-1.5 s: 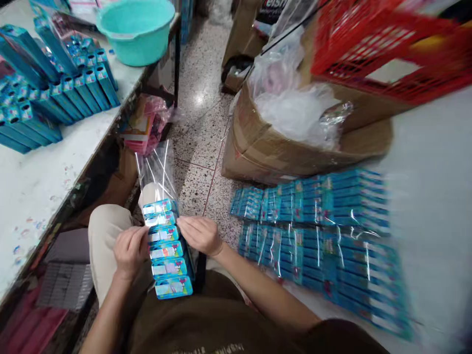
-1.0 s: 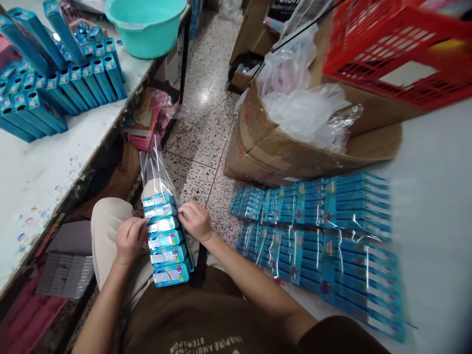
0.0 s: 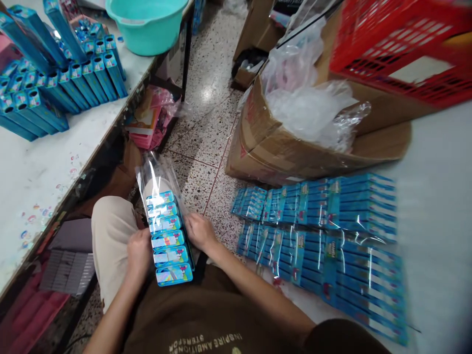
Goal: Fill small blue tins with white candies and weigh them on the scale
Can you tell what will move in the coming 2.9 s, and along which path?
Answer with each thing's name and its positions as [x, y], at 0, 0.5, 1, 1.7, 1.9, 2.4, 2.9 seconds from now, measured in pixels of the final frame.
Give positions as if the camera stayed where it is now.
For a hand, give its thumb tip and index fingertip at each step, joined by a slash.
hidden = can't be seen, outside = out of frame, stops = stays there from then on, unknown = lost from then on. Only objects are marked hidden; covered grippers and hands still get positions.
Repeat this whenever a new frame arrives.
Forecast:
row of blue tins: [167, 239] [167, 239] [167, 239] [167, 239] [177, 243] [189, 224] [231, 193]
clear plastic bag: [162, 206] [168, 227] [181, 241] [182, 244] [180, 247] [192, 229] [228, 195]
left hand: [150, 239]/[153, 238] [154, 267]/[157, 272] [161, 288]/[157, 297] [143, 269]/[142, 251] [169, 236]/[171, 232] [190, 229]/[186, 218] [230, 202]/[227, 197]
right hand: [185, 218]/[185, 225] [197, 244]/[199, 249] [208, 273]/[215, 286] [226, 274]/[216, 267] [206, 238]/[202, 230] [224, 236]/[211, 218] [290, 239]/[241, 216]

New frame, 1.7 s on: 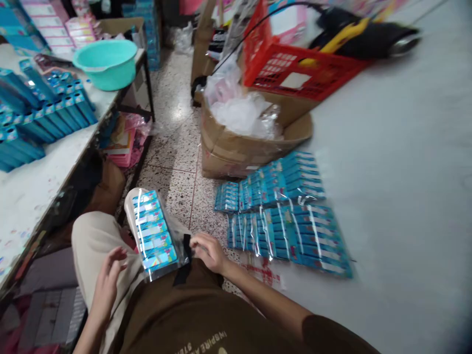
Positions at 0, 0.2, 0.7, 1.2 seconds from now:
row of blue tins: [153, 231] [153, 235] [160, 215] [186, 183]
clear plastic bag: [156, 234] [155, 238] [160, 218] [184, 185]
left hand: [120, 259]/[122, 249] [143, 229]/[148, 229] [159, 219]/[159, 214] [187, 191]/[186, 188]
right hand: [191, 247]/[188, 248] [173, 223]/[172, 220] [183, 216]/[176, 207] [230, 206]/[199, 201]

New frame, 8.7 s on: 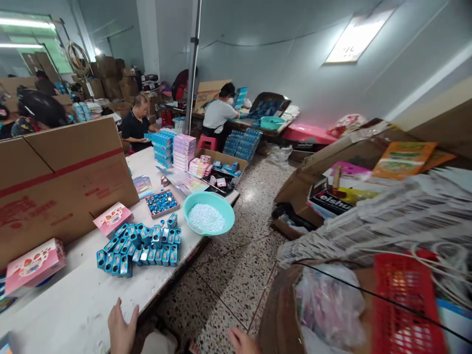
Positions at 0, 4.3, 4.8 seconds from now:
shallow cardboard box of blue tins: [220, 171] [209, 177] [179, 186]
left hand: [134, 305]/[122, 298] [205, 208]/[201, 208] [184, 209]/[181, 207]
right hand: [227, 321]/[229, 335] [245, 168]/[242, 172] [207, 167]/[207, 172]

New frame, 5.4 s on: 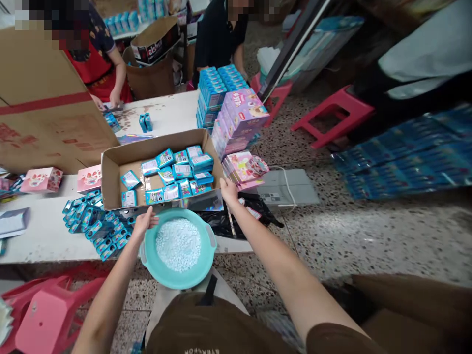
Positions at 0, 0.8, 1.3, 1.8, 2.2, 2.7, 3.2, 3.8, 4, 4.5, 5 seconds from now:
small blue tin: [129, 199] [134, 197] [136, 196] [106, 239] [118, 275] [124, 275] [127, 259] [150, 249] [161, 249] [164, 249] [168, 247]
handful of white candies: hidden hidden hidden hidden hidden [167, 261] [169, 269] [181, 241] [185, 243] [170, 247] [174, 241]
left hand: [152, 206]/[156, 214] [138, 192]/[133, 190] [135, 204]/[133, 192] [104, 243]/[95, 235] [117, 276]/[110, 270] [125, 280]/[116, 272] [118, 266]/[119, 253] [148, 258]/[146, 244] [154, 257]/[156, 243] [157, 256]/[163, 244] [162, 254]/[166, 243]
right hand: [221, 178]/[218, 182] [186, 226]/[182, 220] [180, 257]/[180, 254] [184, 265]/[181, 263] [165, 255]/[163, 243] [161, 261]/[159, 261] [160, 254]/[163, 261] [185, 229]/[181, 233] [189, 230]/[185, 234] [178, 231]/[174, 239] [186, 227]/[182, 234]

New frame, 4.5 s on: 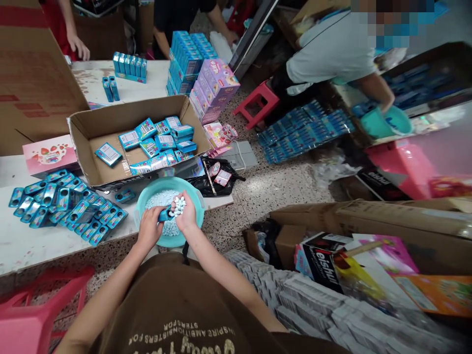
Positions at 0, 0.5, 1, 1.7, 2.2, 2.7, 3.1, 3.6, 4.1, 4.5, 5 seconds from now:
small blue tin: [166, 214] [171, 211] [167, 207] [168, 209] [171, 209] [173, 211] [173, 212] [174, 209] [172, 209] [133, 221] [137, 265]
handful of white candies: [178, 206] [183, 197] [178, 199] [178, 201] [181, 203] [180, 206] [179, 208] hidden hidden hidden hidden
left hand: [161, 222]/[166, 209] [167, 218]/[171, 206] [167, 214]/[167, 203] [168, 216]/[169, 206] [169, 216]/[171, 204] [170, 217]/[172, 206] [172, 217]/[172, 207] [173, 217]/[172, 205] [174, 214]/[167, 205] [142, 224]/[127, 218] [146, 263]/[136, 266]
right hand: [184, 189]/[181, 198] [194, 181]/[189, 190] [182, 180]/[180, 190] [185, 183]/[182, 199] [190, 184]/[181, 197] [190, 184]/[179, 197] [187, 187]/[179, 197] [197, 188]/[188, 198] [209, 190]/[198, 202] [176, 214]/[175, 216] [163, 232]/[154, 226]

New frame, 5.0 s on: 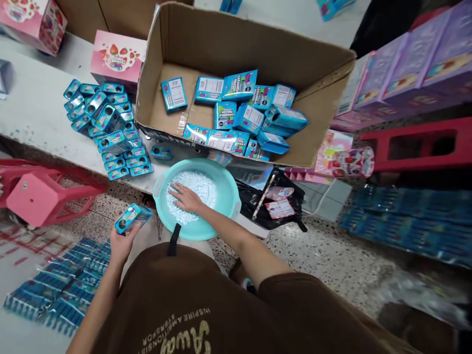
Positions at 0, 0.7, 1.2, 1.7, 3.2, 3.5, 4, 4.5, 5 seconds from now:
small blue tin: [132, 218] [134, 221] [145, 218] [194, 204] [199, 209] [202, 210] [202, 208] [200, 210] [202, 213]
handful of white candies: hidden [175, 214] [186, 205] [218, 206] [218, 215] [213, 219] hidden hidden hidden
left hand: [140, 224]/[131, 218] [140, 226]/[133, 221] [152, 223]/[144, 212] [182, 212]/[195, 197] [195, 214]/[205, 201] [196, 215]/[206, 202] [206, 214]/[207, 200] [205, 214]/[202, 199] [202, 216]/[204, 202]
right hand: [173, 203]/[168, 192] [169, 216]/[169, 216] [186, 191]/[185, 199] [234, 192]/[227, 198] [242, 199]/[225, 208] [247, 201]/[225, 214] [255, 212]/[230, 220] [216, 217]/[211, 204] [236, 226]/[237, 212]

